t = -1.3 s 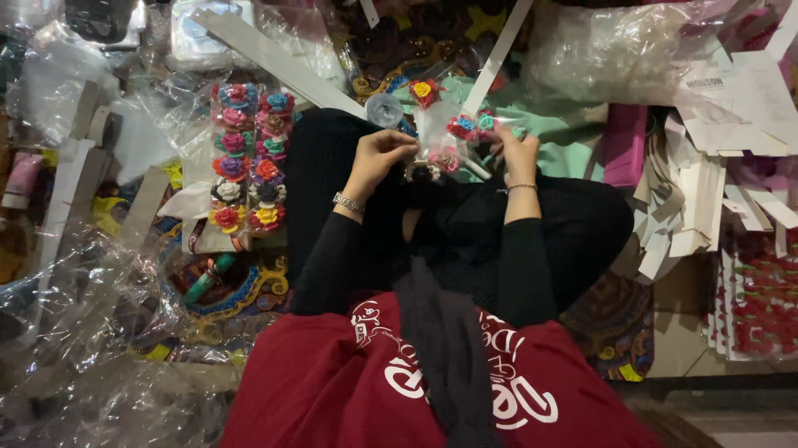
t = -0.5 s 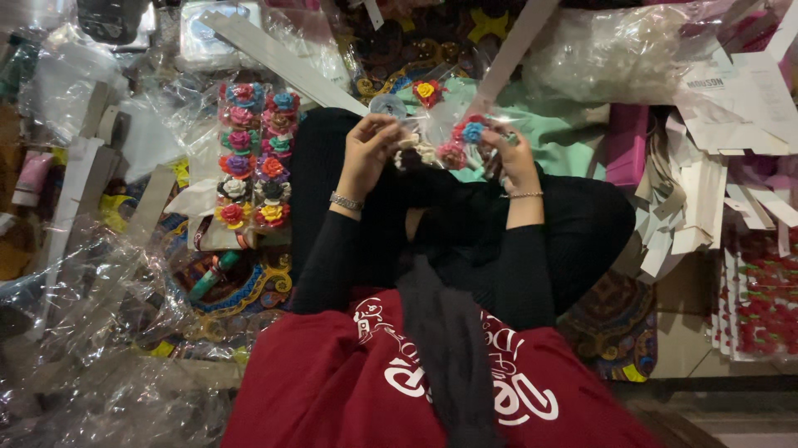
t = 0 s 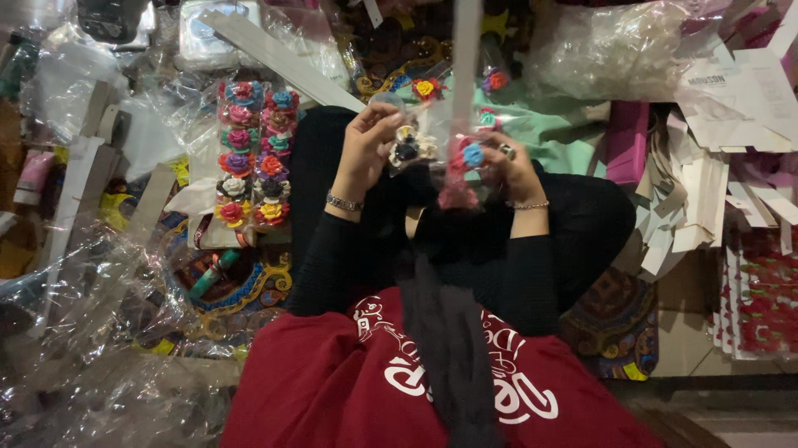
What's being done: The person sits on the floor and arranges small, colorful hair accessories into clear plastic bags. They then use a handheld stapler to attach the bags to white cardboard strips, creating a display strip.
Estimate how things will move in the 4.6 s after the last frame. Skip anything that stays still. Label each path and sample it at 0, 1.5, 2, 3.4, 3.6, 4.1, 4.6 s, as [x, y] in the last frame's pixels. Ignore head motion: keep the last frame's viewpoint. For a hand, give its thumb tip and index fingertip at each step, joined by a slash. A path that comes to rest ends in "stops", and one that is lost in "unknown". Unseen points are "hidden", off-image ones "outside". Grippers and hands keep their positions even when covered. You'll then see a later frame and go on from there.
mint green and metal stapler: [505, 153] [467, 124] [456, 128] [523, 101] [550, 99] [530, 123] [528, 119]
white cardboard strip with flower packets: [463, 95] [428, 119] [436, 121] [453, 149] stops
bag of black and white flower hair ties: [408, 147] [427, 178] [432, 177] [452, 171] stops
bag of teal and pink flower hair ties: [487, 119] [487, 119] [487, 119] [487, 119] [487, 119] [487, 119] [461, 124]
left hand: [401, 119]/[397, 113] [423, 158]/[423, 145] [437, 152]/[433, 141] [472, 136]/[463, 115] [468, 129]/[461, 113] [461, 122]/[457, 106] [463, 123]/[457, 101]
right hand: [480, 158]/[473, 142] [452, 142]/[471, 102] [434, 138]/[452, 117] [508, 105]/[523, 86] [527, 103]/[536, 93] [514, 129]/[518, 120] [509, 133]/[508, 112]

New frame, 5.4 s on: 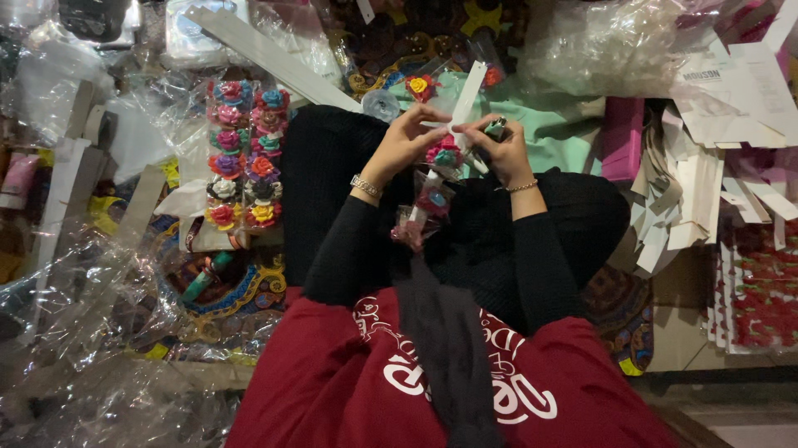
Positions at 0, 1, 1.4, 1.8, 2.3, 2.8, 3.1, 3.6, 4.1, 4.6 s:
mint green and metal stapler: [495, 129] [496, 132] [494, 136] [488, 138] [491, 135] [478, 144] [482, 147] [516, 116] [501, 118] [504, 115]
white cardboard strip with flower packets: [445, 148] [445, 148] [445, 148] [445, 148] [445, 148] [449, 133] [452, 127] [457, 130] [467, 130] [469, 127]
bag of black and white flower hair ties: [443, 173] hidden hidden hidden hidden [430, 185] [434, 184] [438, 183] stops
bag of teal and pink flower hair ties: [444, 152] [438, 165] [432, 170] [430, 168] [429, 162] [437, 156] [448, 153] [451, 156] [459, 161] [460, 161]
left hand: [451, 132]/[449, 116] [420, 144]/[443, 134] [432, 152]/[443, 141] [426, 144]/[438, 136] [426, 147]/[432, 132] [444, 137]/[441, 119] [461, 129]/[457, 95] [460, 130]/[471, 116] [464, 133]/[480, 121] [489, 144]/[478, 133]
right hand: [457, 134]/[462, 134] [466, 141]/[463, 134] [456, 151]/[459, 138] [456, 151]/[460, 144] [458, 149]/[454, 135] [452, 164]/[454, 156] [454, 169]/[455, 157] [506, 109]/[515, 89] [483, 126]/[493, 108] [483, 117]/[498, 115]

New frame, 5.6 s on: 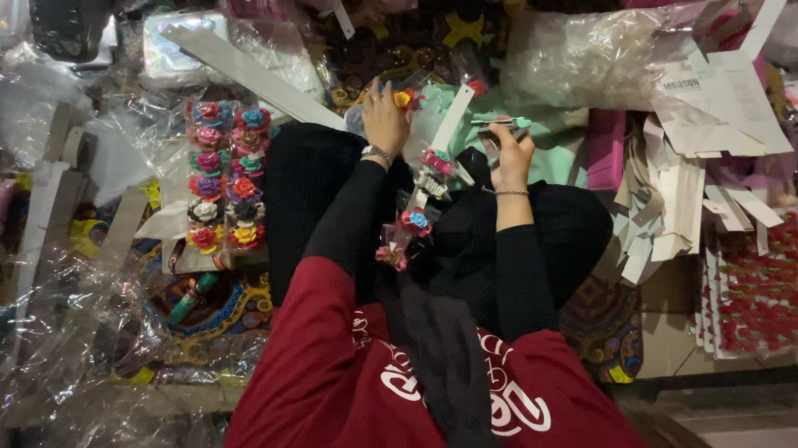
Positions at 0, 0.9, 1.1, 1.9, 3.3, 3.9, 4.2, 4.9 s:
mint green and metal stapler: [501, 126] [486, 134] [484, 137] [480, 146] [480, 153] [490, 156] [484, 157] [477, 163]
bag of yellow and red flower hair ties: [404, 100] [439, 130] [440, 152] [430, 177] [430, 180] [440, 194] [434, 192] [426, 200]
left hand: [417, 107]/[397, 77] [457, 153]/[427, 109] [448, 148]/[430, 127] [447, 153]/[444, 146] [412, 159]/[431, 149] [422, 167]/[431, 160] [428, 170]/[428, 148] [416, 179]/[429, 170]
right hand: [493, 124]/[500, 118] [461, 128]/[467, 123] [455, 135]/[461, 129] [446, 155]/[449, 142] [445, 156]/[445, 147] [456, 159]/[450, 156] [447, 166]/[449, 152] [446, 175]/[442, 167]

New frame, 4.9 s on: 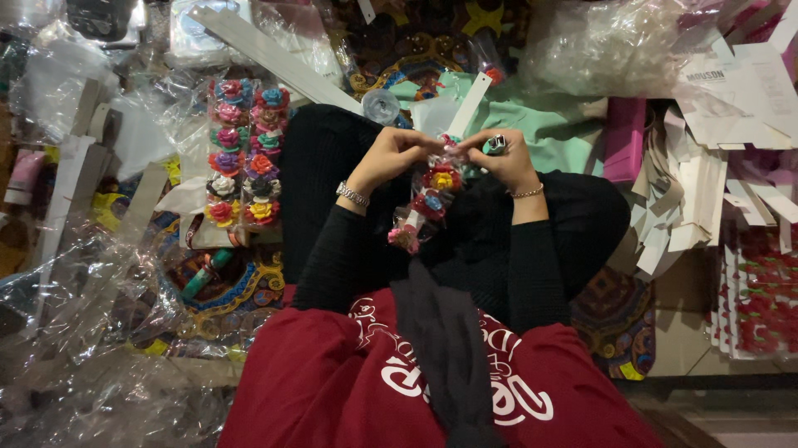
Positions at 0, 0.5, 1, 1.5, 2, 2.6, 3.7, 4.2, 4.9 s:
mint green and metal stapler: [494, 146] [505, 133] [494, 134] [498, 136] [544, 104] [547, 101] [544, 112] [527, 105] [530, 115]
white cardboard strip with flower packets: [444, 158] [444, 158] [452, 139] [460, 136] [465, 136] [474, 148] [446, 160] [437, 169] [437, 169]
bag of black and white flower hair ties: [447, 171] [447, 171] [439, 180] [440, 184] [444, 183] [450, 188] [447, 168] stops
bag of teal and pink flower hair ties: hidden hidden [447, 150] [451, 158] [457, 158] [464, 169] hidden [451, 148] [451, 148]
bag of yellow and red flower hair ties: [443, 177] [435, 143] [455, 127] [470, 124] [480, 128] [492, 146] [462, 136] [458, 129] [458, 129]
bag of orange and purple flower hair ties: [493, 73] [493, 73] [493, 73] [493, 73] [493, 73] [493, 73] [493, 73] [496, 70] [473, 69]
left hand: [432, 159]/[446, 151] [439, 126]/[436, 113] [477, 98]/[472, 76] [494, 101]/[493, 95] [497, 102]/[493, 96] [509, 117]/[509, 115] [486, 114]/[479, 90] [499, 67]/[502, 49] [483, 64]/[471, 29]
right hand: [463, 157]/[459, 149] [481, 123]/[483, 120] [468, 136]/[467, 131] [475, 132]/[476, 127] [535, 112]/[553, 83] [527, 101]/[544, 99] [529, 104]/[548, 94] [514, 101]/[532, 90] [520, 113]/[528, 99]

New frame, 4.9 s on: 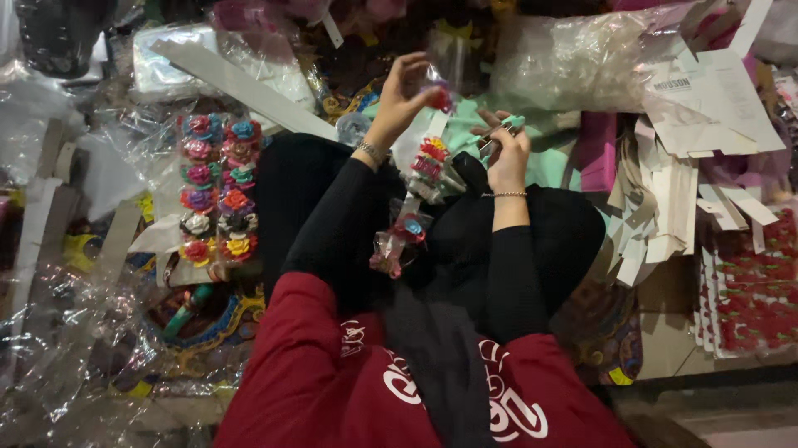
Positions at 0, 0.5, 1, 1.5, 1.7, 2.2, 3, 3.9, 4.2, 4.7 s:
mint green and metal stapler: [503, 133] [490, 151] [481, 143] [476, 150] [475, 151] [470, 157] [454, 168] [458, 149] [465, 151] [472, 151]
white cardboard strip with flower packets: [418, 187] [418, 187] [418, 187] [418, 187] [418, 187] [418, 187] [418, 187] [419, 167] [415, 160] [415, 160]
bag of black and white flower hair ties: [424, 187] [424, 187] hidden hidden hidden hidden hidden [417, 191] [410, 201] [407, 206]
bag of teal and pink flower hair ties: [426, 167] [426, 167] hidden hidden hidden hidden hidden [420, 169] [413, 174] [411, 176]
bag of orange and purple flower hair ties: [439, 97] [428, 149] [434, 173] [430, 173] [425, 178] [417, 192] [408, 192] [409, 155] [432, 125] [435, 114]
left hand: [450, 90]/[436, 55] [437, 137]/[442, 113] [449, 145]/[455, 135] [423, 135]/[430, 136] [419, 144]/[431, 136] [411, 163]/[426, 154] [409, 175]/[416, 164] [418, 119]/[416, 106] [448, 83]/[444, 53] [450, 72]/[447, 65]
right hand: [492, 132]/[499, 118] [482, 140]/[489, 130] [449, 141]/[462, 133] [452, 145]/[461, 141] [448, 150]/[454, 135] [441, 162]/[444, 152] [429, 184]/[425, 170] [424, 154]/[433, 138] [426, 160]/[451, 135] [461, 153]/[464, 135]

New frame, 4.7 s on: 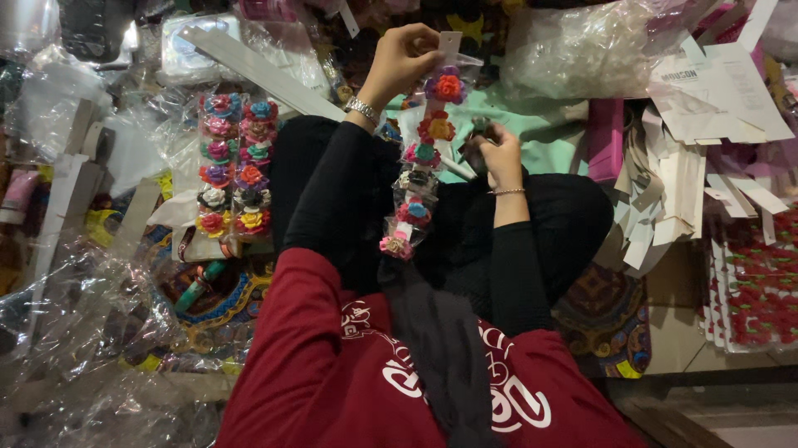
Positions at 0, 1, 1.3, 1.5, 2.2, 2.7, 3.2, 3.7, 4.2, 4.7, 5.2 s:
mint green and metal stapler: [481, 136] [551, 112] [547, 97] [554, 97] [540, 96] [533, 93] [535, 91] [537, 80] [537, 52] [537, 105] [496, 130]
white cardboard strip with flower packets: [425, 146] [431, 162] [438, 162] [438, 162] [439, 163] [436, 163] [436, 161] [436, 173] [413, 216] [418, 190] [405, 165]
bag of teal and pink flower hair ties: [421, 153] [431, 160] [436, 161] [437, 162] [437, 164] [434, 164] [436, 164] hidden hidden hidden hidden
bag of yellow and red flower hair ties: [436, 127] [443, 140] [451, 143] [453, 144] [450, 148] [452, 153] [455, 150] [460, 158] hidden hidden hidden
bag of orange and purple flower hair ties: [446, 86] [462, 116] [476, 130] [479, 131] [477, 139] [475, 144] [479, 138] [488, 150] [495, 161] [468, 128] [417, 138]
left hand: [461, 50]/[458, 43] [479, 88]/[481, 83] [497, 102]/[499, 100] [500, 107]/[500, 105] [501, 113]/[501, 109] [509, 128]/[484, 117] [491, 112]/[488, 108] [501, 123]/[498, 116] [509, 133]/[502, 127] [480, 129]/[481, 117] [408, 113]/[413, 113]
right hand: [470, 138]/[474, 121] [535, 109]/[564, 97] [527, 108]/[559, 90] [532, 105]/[569, 88] [516, 120]/[532, 94] [504, 104]/[522, 99] [516, 107]/[529, 82] [539, 69]/[552, 74] [539, 35]/[524, 83] [522, 104]/[535, 90] [482, 136]/[494, 118]

